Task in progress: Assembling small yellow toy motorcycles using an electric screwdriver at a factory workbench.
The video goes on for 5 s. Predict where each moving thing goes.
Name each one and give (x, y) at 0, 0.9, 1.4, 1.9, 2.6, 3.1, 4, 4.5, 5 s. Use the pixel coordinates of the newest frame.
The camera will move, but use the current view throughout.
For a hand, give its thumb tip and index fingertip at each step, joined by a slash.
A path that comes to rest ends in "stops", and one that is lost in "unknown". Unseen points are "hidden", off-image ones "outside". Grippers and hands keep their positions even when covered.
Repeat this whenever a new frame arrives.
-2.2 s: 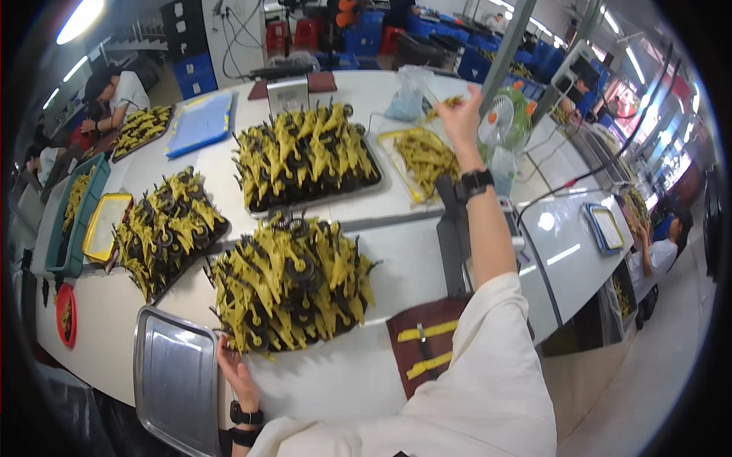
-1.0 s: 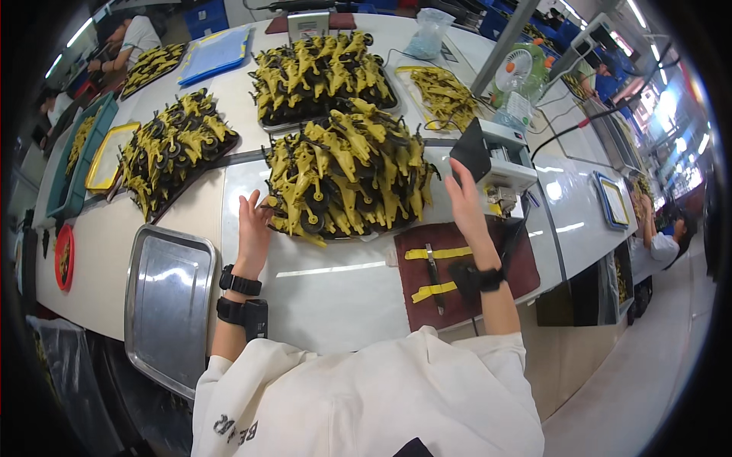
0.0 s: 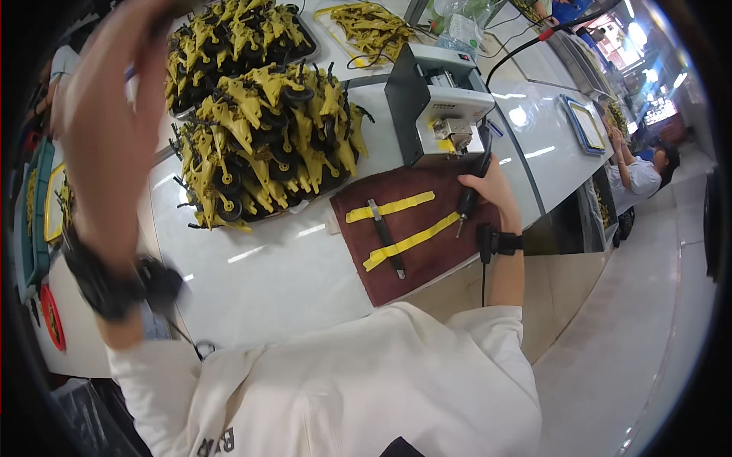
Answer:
black electric screwdriver: (474, 185) (559, 126) (540, 148) (523, 104) (488, 199) (479, 186) (515, 130) (502, 248) (492, 231)
yellow toy motorcycle: (307, 134) (394, 223) (398, 229) (399, 230) (395, 224) stops
left hand: (181, 57)/(216, 13) (404, 252)/(402, 203) (405, 265)/(408, 218) (405, 265)/(408, 221) (399, 269)/(410, 229) stops
right hand: (467, 171)/(487, 152) (557, 117)/(573, 116) (542, 145)/(545, 118) (515, 103)/(516, 86) (486, 207)/(481, 154) (481, 199)/(471, 155) (545, 124)/(528, 99) (517, 264)/(517, 212) (492, 238)/(495, 200)

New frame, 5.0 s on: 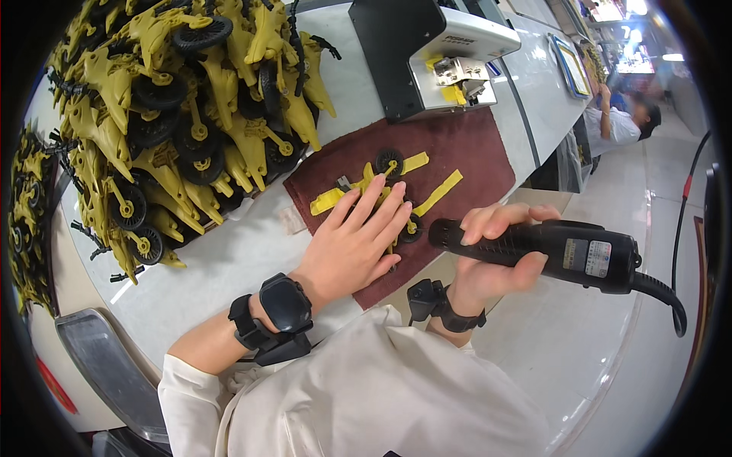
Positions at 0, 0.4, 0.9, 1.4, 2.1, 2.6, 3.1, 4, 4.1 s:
black electric screwdriver: (538, 248) (608, 183) (539, 299) (516, 286) (593, 91) (546, 258) (513, 210) (606, 139) (615, 135)
right hand: (546, 269)/(537, 196) (637, 195)/(609, 124) (542, 341)/(561, 225) (498, 336)/(527, 236) (618, 75)/(590, 47) (550, 329)/(571, 183) (505, 255)/(487, 146) (647, 146)/(618, 95) (653, 139)/(624, 90)

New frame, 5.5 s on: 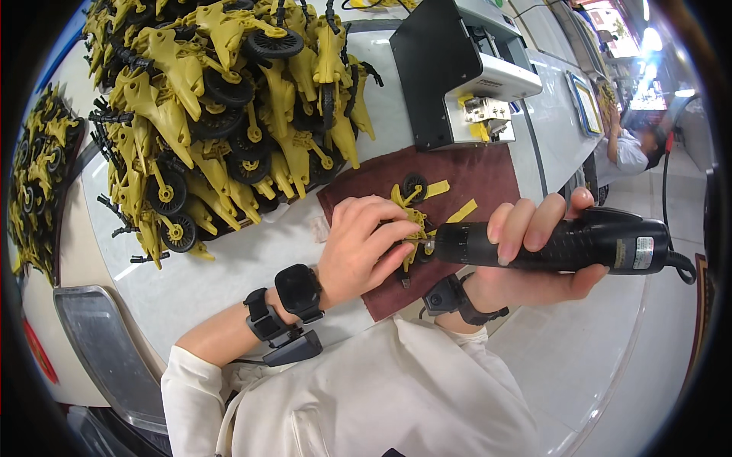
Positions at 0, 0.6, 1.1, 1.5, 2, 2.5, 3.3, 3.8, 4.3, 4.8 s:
black electric screwdriver: (555, 243) (552, 259) (556, 249) (559, 192) (541, 171) (584, 240) (500, 188) (489, 188) (485, 189) (493, 192)
yellow toy motorcycle: (409, 222) (408, 221) (408, 221) (408, 222) (409, 224) (413, 215) (201, 330) (92, 361) stops
left hand: (407, 247)/(414, 226) (403, 249)/(400, 238) (409, 259)/(413, 225) (412, 279)/(426, 223) (412, 280)/(426, 226) (417, 269)/(433, 224) (178, 354)/(177, 347) (137, 339)/(102, 332) (212, 139)/(170, 19) (174, 288)/(166, 270)
right hand: (604, 284)/(586, 189) (590, 314)/(577, 206) (595, 297)/(577, 194) (581, 212)/(552, 131) (550, 185)/(519, 123) (609, 263)/(608, 201) (535, 175)/(513, 157) (524, 174)/(504, 160) (521, 170)/(499, 158) (520, 177)/(497, 160)

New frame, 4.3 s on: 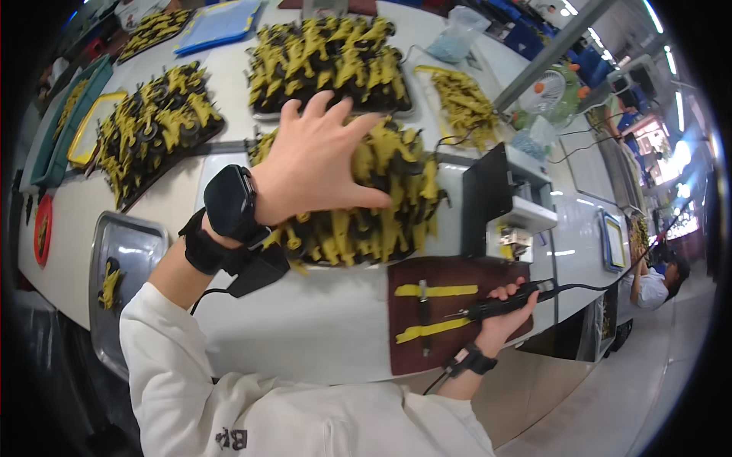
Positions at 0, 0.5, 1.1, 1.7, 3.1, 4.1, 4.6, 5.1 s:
black electric screwdriver: (506, 303) (511, 304) (567, 320) (569, 304) (539, 313) (538, 321) (536, 308) (530, 304)
yellow toy motorcycle: hidden (392, 229) (434, 300) (440, 304) (442, 302) (438, 307) stops
yellow toy motorcycle: hidden (400, 166) (451, 243) stops
left hand: (369, 198)/(374, 122) (358, 244)/(371, 232) (419, 359)/(449, 318) (423, 354)/(445, 316) (434, 321)/(451, 296) (435, 314)/(451, 303) (431, 332)/(450, 308) (431, 334)/(448, 307)
right hand: (537, 291)/(522, 280) (534, 295)/(520, 280) (596, 331)/(592, 294) (582, 325)/(585, 272) (566, 341)/(560, 285) (567, 350)/(562, 291) (542, 340)/(545, 276) (534, 337)/(538, 275)

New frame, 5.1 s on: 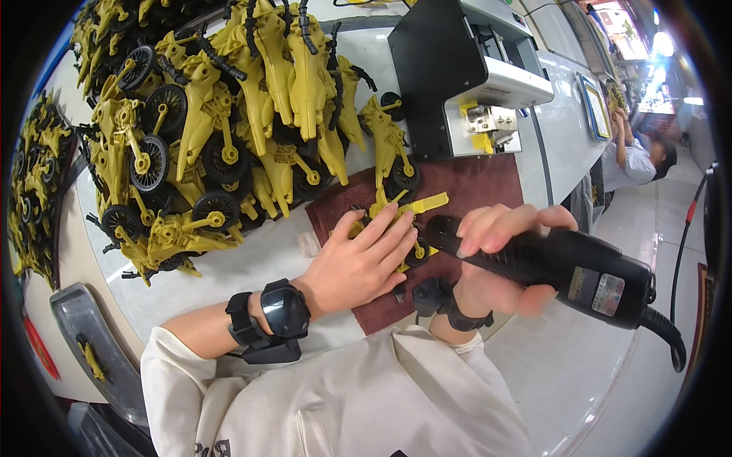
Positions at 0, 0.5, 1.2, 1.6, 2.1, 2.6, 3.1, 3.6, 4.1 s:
black electric screwdriver: (543, 260) (549, 254) (541, 246) (626, 190) (560, 267) (523, 272) (610, 183) (563, 224) (562, 217)
left hand: (398, 274)/(410, 234) (395, 273)/(412, 235) (400, 272)/(411, 234) (394, 274)/(414, 232) (399, 274)/(409, 233) (396, 277)/(408, 238) (399, 284)/(411, 236) (408, 278)/(424, 213) (406, 277)/(419, 218)
right hand: (552, 321)/(553, 200) (564, 306)/(554, 192) (539, 286)/(519, 197) (669, 206)/(649, 141) (586, 324)/(583, 179) (470, 314)/(488, 207) (645, 190)/(617, 135) (583, 286)/(577, 161) (589, 260)/(563, 151)

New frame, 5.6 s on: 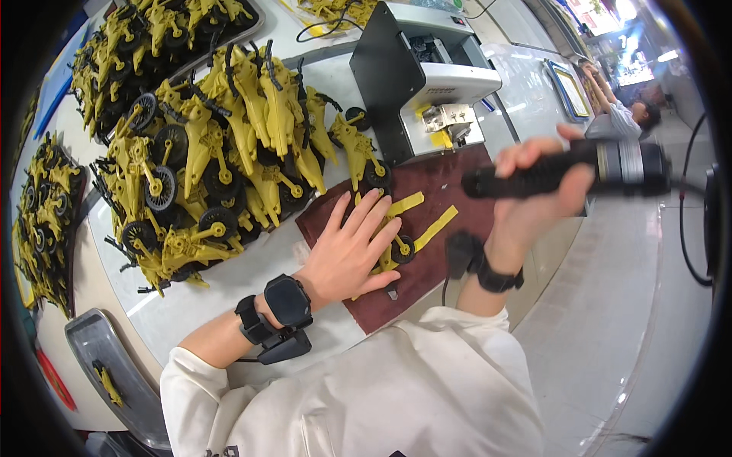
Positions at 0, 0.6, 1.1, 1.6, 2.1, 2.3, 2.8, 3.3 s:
black electric screwdriver: (570, 173) (517, 259) (515, 249) (550, 132) (576, 108) (557, 169) (516, 284) (485, 299)
right hand: (597, 176)/(557, 124) (526, 285)/(503, 202) (523, 292)/(507, 211) (557, 118)/(537, 86) (587, 89)/(565, 70) (575, 164)/(544, 120) (522, 339)/(508, 224) (434, 330)/(455, 263)

